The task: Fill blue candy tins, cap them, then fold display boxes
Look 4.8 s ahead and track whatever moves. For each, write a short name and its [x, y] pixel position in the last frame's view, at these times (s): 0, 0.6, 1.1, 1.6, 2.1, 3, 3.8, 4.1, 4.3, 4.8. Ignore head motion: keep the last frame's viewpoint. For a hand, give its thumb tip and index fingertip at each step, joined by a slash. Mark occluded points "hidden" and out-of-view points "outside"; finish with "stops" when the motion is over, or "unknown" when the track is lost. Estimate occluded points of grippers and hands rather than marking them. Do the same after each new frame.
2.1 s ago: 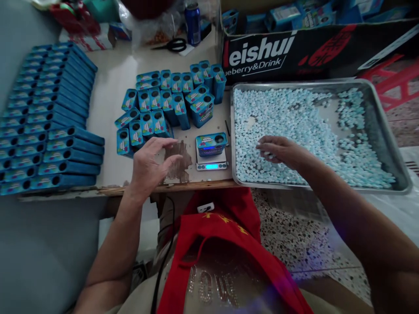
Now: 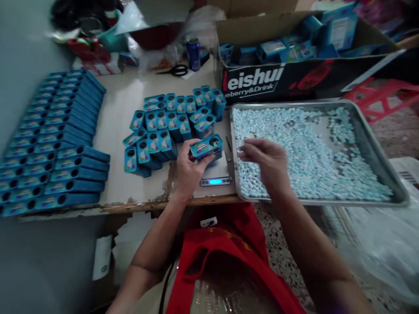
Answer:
blue candy tin: [206, 147] [87, 134] [101, 152] [91, 144] stops
blue candy tin: [167, 143] [166, 149] [169, 159] [215, 160] [218, 160] [218, 160] [231, 157] [241, 137] [242, 151] [239, 147]
left hand: [211, 155]/[202, 143] [90, 130]/[81, 124] [104, 150]/[102, 141] [114, 154]/[102, 140] [155, 171]/[152, 164] [190, 178]/[190, 168] [225, 162]/[228, 152] [257, 154]/[261, 156] [232, 150]/[240, 143] [235, 157]/[252, 153]
right hand: [243, 146]/[242, 144] [172, 139]/[167, 142] [176, 156]/[180, 153] [226, 157]/[234, 150] [245, 170]/[240, 161] [271, 135]/[263, 153] [261, 141]/[253, 142] [262, 145]/[252, 152] [257, 141]/[247, 148] [248, 144]/[239, 151]

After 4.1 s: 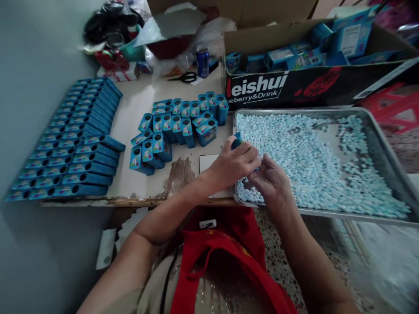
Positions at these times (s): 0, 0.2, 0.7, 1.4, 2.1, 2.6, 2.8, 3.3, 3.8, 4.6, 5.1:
blue candy tin: [236, 141] [237, 155] [233, 151] [208, 165] [205, 166] [205, 166] [208, 164] [227, 158] [217, 158] [98, 107] [113, 145]
blue candy tin: [161, 147] [161, 147] [161, 147] [161, 147] [161, 147] [161, 147] [161, 147] [161, 147] [161, 147] [160, 152] [200, 157]
left hand: [253, 159]/[258, 161] [229, 153]/[238, 147] [232, 160]/[248, 158] [209, 175]/[199, 155] [173, 171]/[167, 161] [194, 176]/[183, 158] [209, 173]/[199, 155] [220, 162]/[232, 155] [220, 165]/[214, 152] [97, 103]/[94, 100] [115, 139]/[115, 136]
right hand: [260, 150]/[251, 157] [255, 146]/[246, 152] [246, 148]/[237, 155] [260, 154]/[260, 157] [217, 161]/[216, 157] [215, 160]/[214, 158] [232, 156]/[229, 153] [242, 155]/[238, 158] [236, 151]/[231, 149] [168, 148]/[162, 146] [208, 159]/[214, 161]

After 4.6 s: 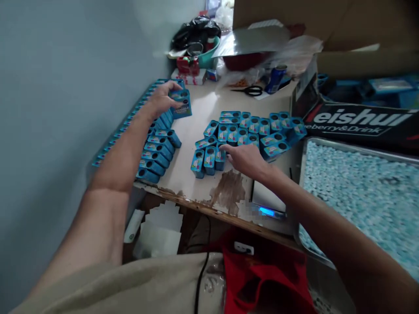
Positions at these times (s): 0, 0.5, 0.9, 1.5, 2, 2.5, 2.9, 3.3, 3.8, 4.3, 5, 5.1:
blue candy tin: [181, 102] [176, 137] [175, 125] stops
blue candy tin: [221, 156] [270, 175] [283, 183] [289, 186] [291, 181] [363, 195] [365, 198] [323, 181] [283, 181] stops
handful of pale blue candies: hidden hidden hidden [328, 216] [380, 205] outside outside [401, 224] [348, 208] [345, 190] [329, 175] hidden
left hand: [181, 98]/[179, 95] [181, 132]/[179, 129] [190, 133]/[182, 113] [259, 173]/[262, 160] [289, 190]/[286, 173] [357, 206]/[368, 190] [361, 209]/[373, 194] [327, 193]/[318, 172] [289, 192]/[280, 173] [261, 176]/[257, 166] [247, 176]/[245, 168] [257, 172]/[255, 165]
right hand: [230, 154]/[221, 149] [278, 180]/[281, 183] [302, 191]/[307, 188] [315, 214]/[315, 207] [395, 192]/[374, 197] outside outside [409, 201]/[411, 207] [345, 204]/[348, 199] [323, 178]/[325, 174] [306, 182]/[313, 178] [314, 180]/[318, 177]

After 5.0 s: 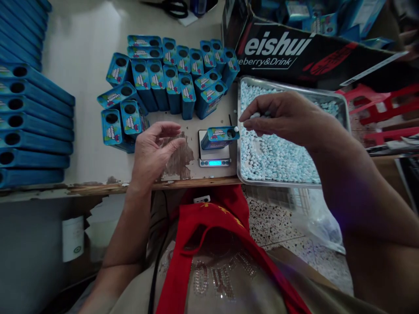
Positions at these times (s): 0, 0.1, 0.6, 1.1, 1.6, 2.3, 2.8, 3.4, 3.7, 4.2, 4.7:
blue candy tin: [221, 136] [221, 136] [221, 134] [217, 135] [260, 136] [218, 136] [222, 140] [222, 140] [222, 140] [223, 126] [16, 26]
blue candy tin: [211, 99] [211, 99] [211, 99] [211, 99] [211, 99] [211, 99] [211, 99] [211, 99] [211, 99] [211, 99] [210, 108]
left hand: [185, 139]/[181, 129] [193, 131]/[191, 123] [227, 151]/[220, 106] [215, 155]/[199, 123] [247, 135]/[262, 130] [218, 145]/[206, 131] [184, 151]/[170, 134] [174, 155]/[163, 140] [198, 154]/[187, 133] [215, 134]/[218, 114] [45, 32]/[5, 2]
right hand: [240, 128]/[245, 123] [246, 124]/[249, 120] [270, 129]/[270, 125] [238, 128]/[239, 129] [278, 123]/[260, 133] [269, 138]/[268, 132] [260, 125]/[257, 125] [241, 130]/[242, 132] [242, 128]/[242, 129] [243, 111]/[240, 110] [218, 109]/[216, 114]

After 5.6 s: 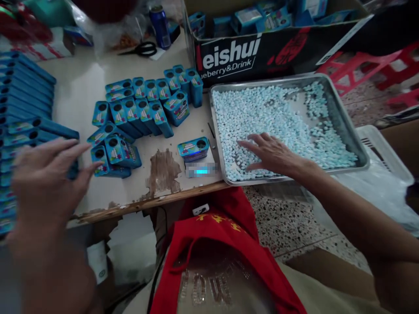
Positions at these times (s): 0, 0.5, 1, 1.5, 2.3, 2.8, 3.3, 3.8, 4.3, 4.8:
handful of pale blue candies: [257, 154] [249, 135] [249, 148] [209, 136] [230, 135] hidden hidden hidden hidden hidden
right hand: [244, 165]/[240, 144] [244, 136]/[247, 137] [236, 142]/[241, 143] [204, 144]/[203, 146] [224, 142]/[225, 138] [214, 146]/[217, 144] [204, 137]/[211, 134] [195, 144]/[197, 144] [215, 183]/[217, 188] [215, 155]/[215, 158]

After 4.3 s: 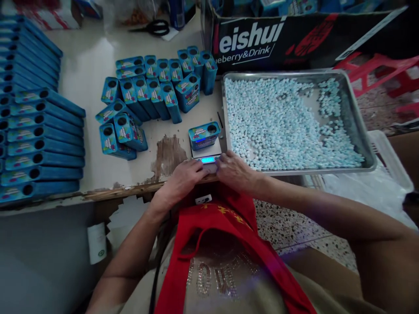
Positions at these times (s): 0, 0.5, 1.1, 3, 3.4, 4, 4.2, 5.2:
blue candy tin: [204, 134] [204, 134] [204, 134] hidden [55, 83] stops
blue candy tin: [129, 131] [129, 131] [129, 131] [204, 133] [209, 131] [209, 131] [209, 131] [263, 116]
handful of pale blue candies: hidden hidden hidden hidden [255, 127] [273, 124] [282, 122] [302, 95]
left hand: [203, 175]/[209, 174] [196, 174]/[197, 175] [216, 165]/[216, 165] unknown
right hand: [220, 171]/[221, 176] [226, 141]/[224, 144] [225, 124]/[216, 118] [211, 135]/[215, 136] [242, 130]/[243, 110] unknown

